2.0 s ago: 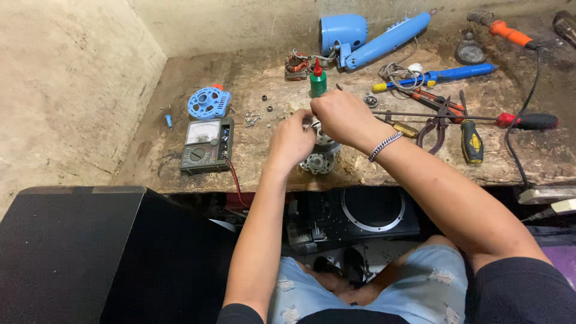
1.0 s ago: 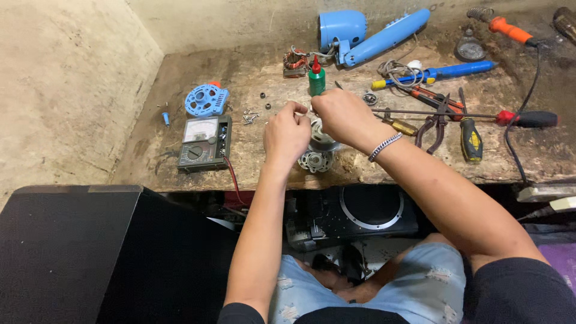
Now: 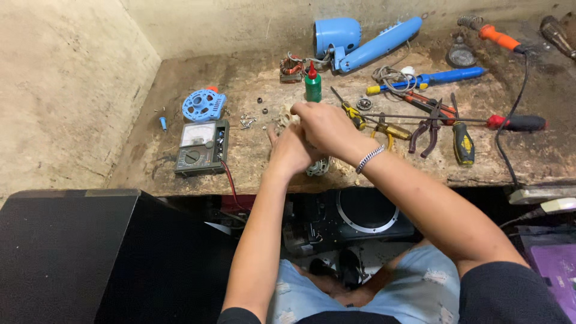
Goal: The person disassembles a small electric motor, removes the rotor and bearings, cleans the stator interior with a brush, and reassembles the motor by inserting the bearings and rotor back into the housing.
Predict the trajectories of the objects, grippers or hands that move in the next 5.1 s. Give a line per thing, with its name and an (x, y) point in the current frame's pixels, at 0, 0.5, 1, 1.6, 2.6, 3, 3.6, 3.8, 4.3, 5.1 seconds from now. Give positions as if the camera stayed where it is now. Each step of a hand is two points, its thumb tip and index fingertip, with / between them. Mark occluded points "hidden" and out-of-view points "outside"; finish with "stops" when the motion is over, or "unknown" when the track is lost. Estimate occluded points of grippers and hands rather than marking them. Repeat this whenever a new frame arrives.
metal motor housing half with side rod: (312, 135) (313, 132) (304, 121) (289, 116) (295, 126) (301, 127) stops
round metal motor end cover: (318, 167) (318, 167) (319, 153) (319, 129) stops
motor rotor with steel shaft: hidden (303, 122) (289, 118) (294, 121) (303, 128) (311, 129) stops
left hand: (327, 154)/(316, 136) (330, 139)/(309, 126) (317, 121)/(298, 117) (287, 106)/(285, 115) (295, 123)/(292, 118) (305, 131)/(296, 122) (307, 130)/(300, 122) (307, 129)/(302, 122) (304, 130)/(301, 124) (300, 127)/(297, 125)
right hand: (306, 124)/(297, 114) (328, 130)/(323, 114) (315, 151)/(323, 122) (305, 143)/(312, 117) (317, 126)/(323, 134) (322, 130)/(325, 132) (323, 132)/(326, 136) (325, 127)/(330, 142) (325, 131)/(327, 139) (327, 125)/(331, 144)

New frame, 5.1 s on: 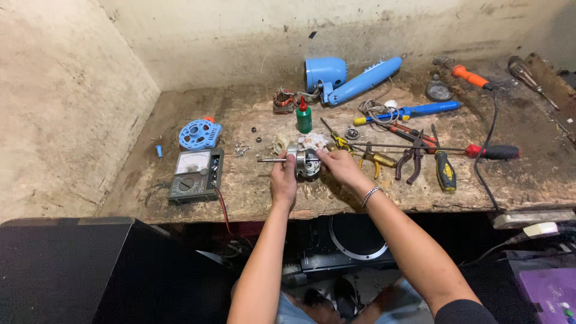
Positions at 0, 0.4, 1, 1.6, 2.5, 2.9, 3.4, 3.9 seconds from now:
metal motor housing half with side rod: (293, 157) (293, 159) (313, 150) (267, 160) (282, 165) (283, 164) (276, 165) (285, 166)
round metal motor end cover: (310, 164) (310, 164) (310, 164) (310, 164) (310, 164) (310, 164) (315, 153) (313, 157)
motor rotor with steel shaft: (301, 159) (298, 159) (315, 151) (272, 157) (289, 164) (289, 164) (279, 165) (292, 166)
left hand: (291, 155)/(289, 153) (286, 156)/(289, 155) (332, 159)/(301, 131) (249, 158)/(268, 149) (271, 158)/(286, 154) (274, 157)/(291, 156) (256, 165)/(275, 160) (273, 159)/(288, 159)
right hand: (317, 153)/(321, 171) (313, 158)/(314, 159) (334, 144)/(328, 136) (317, 157)/(322, 138) (313, 172)/(317, 163) (313, 175)/(317, 167) (316, 168)/(322, 163) (306, 175)/(318, 145)

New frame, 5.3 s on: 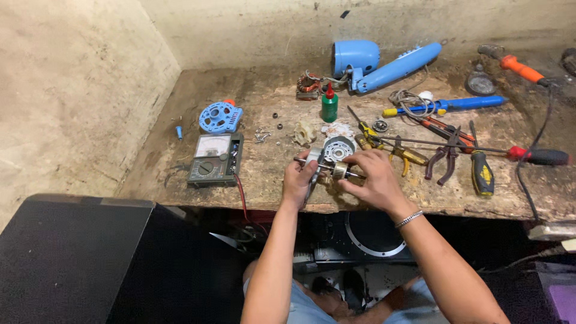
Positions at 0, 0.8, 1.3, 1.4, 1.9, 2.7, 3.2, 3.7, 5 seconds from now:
metal motor housing half with side rod: (314, 164) (301, 158) (307, 158) (310, 159) (307, 159) (307, 159) (307, 159) (307, 159) (311, 170)
motor rotor with steel shaft: (340, 170) (379, 143) (355, 124) (354, 128) stops
left hand: (316, 160)/(315, 151) (282, 150)/(309, 151) (299, 147)/(293, 156) (300, 147)/(295, 155) (280, 135)/(278, 132) (274, 115)/(271, 114) (264, 105)/(264, 105) (303, 142)/(294, 136) (299, 169)/(297, 159)
right hand: (339, 183)/(344, 162) (360, 152)/(375, 145) (357, 131)/(363, 116) (359, 136)/(360, 122) (360, 148)/(353, 126) (376, 161)/(374, 154) (375, 158)/(371, 153) (372, 160)/(369, 155) (364, 169)/(366, 164)

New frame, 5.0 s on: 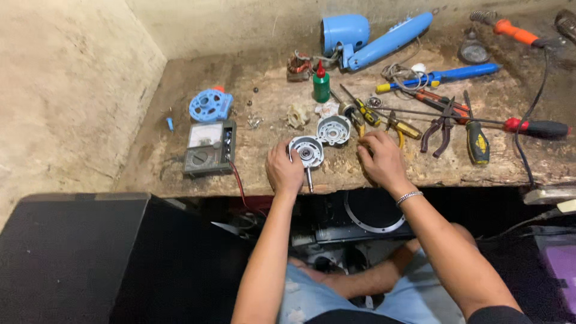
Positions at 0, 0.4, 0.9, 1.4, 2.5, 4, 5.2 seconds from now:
metal motor housing half with side rod: (306, 152) (304, 150) (311, 154) (310, 155) (308, 158) (274, 154) (296, 155)
small screwdriver with amber-yellow handle: (406, 130) (398, 131) (387, 133) (355, 163) (354, 161) (339, 170) (325, 161)
left hand: (293, 152)/(290, 142) (291, 152)/(292, 137) (298, 155)/(289, 131) (296, 158)/(293, 136) (302, 148)/(299, 138) (265, 149)/(265, 149) (297, 145)/(294, 150)
right hand: (359, 147)/(360, 142) (378, 131)/(375, 118) (380, 135)/(377, 123) (350, 172)/(351, 152) (340, 164)/(345, 155) (336, 177)/(335, 163) (327, 164)/(318, 156)

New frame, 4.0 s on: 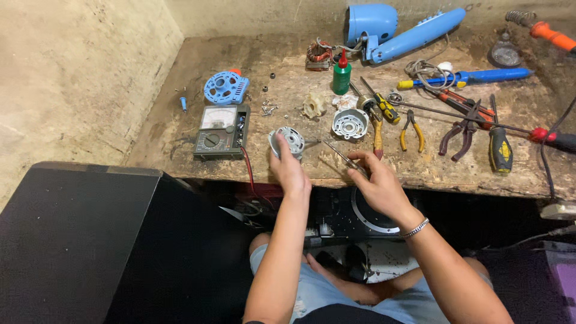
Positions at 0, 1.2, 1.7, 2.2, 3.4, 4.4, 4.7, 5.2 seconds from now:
metal motor housing half with side rod: (288, 142) (310, 145) (309, 145) (309, 147) (321, 143) (323, 140) stops
small screwdriver with amber-yellow handle: (354, 165) (341, 154) (328, 156) (341, 148) (363, 157) (353, 150) (348, 150) (342, 155)
left hand: (279, 137)/(278, 137) (312, 136)/(308, 141) (310, 136)/(306, 142) (310, 136)/(305, 140) (296, 112)/(325, 123) (326, 125)/(323, 132) stops
right hand: (350, 172)/(350, 157) (343, 157)/(334, 149) (330, 170)/(325, 156) (343, 147)/(337, 146) (348, 166)/(349, 155) (355, 161)/(348, 148) (353, 159)/(344, 149) (344, 164)/(340, 154)

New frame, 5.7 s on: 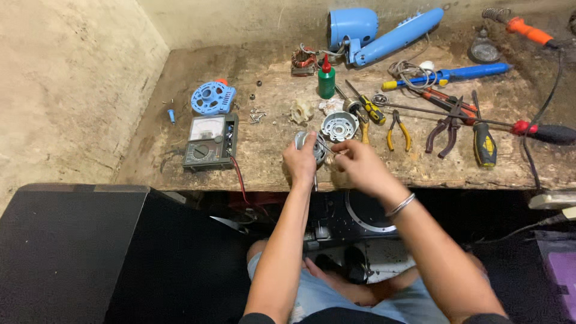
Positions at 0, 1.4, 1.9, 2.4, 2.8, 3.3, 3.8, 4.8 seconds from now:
metal motor housing half with side rod: (311, 148) (326, 160) (336, 139) (313, 143) (316, 149) stops
small screwdriver with amber-yellow handle: (333, 154) (350, 151) (350, 166) (358, 158) (339, 158) (330, 163) (334, 148) (399, 137)
left hand: (314, 134)/(308, 140) (319, 132)/(332, 143) (310, 162)/(315, 152) (303, 130)/(312, 134) (312, 133)/(311, 142) (310, 136)/(308, 145) (310, 137)/(308, 146) (295, 139)/(313, 136)
right hand: (335, 159)/(330, 151) (334, 155)/(342, 139) (348, 140)/(350, 143) (348, 156)/(353, 143) (345, 166)/(337, 156) (334, 173)/(330, 163) (339, 156)/(334, 154) (316, 168)/(327, 123)

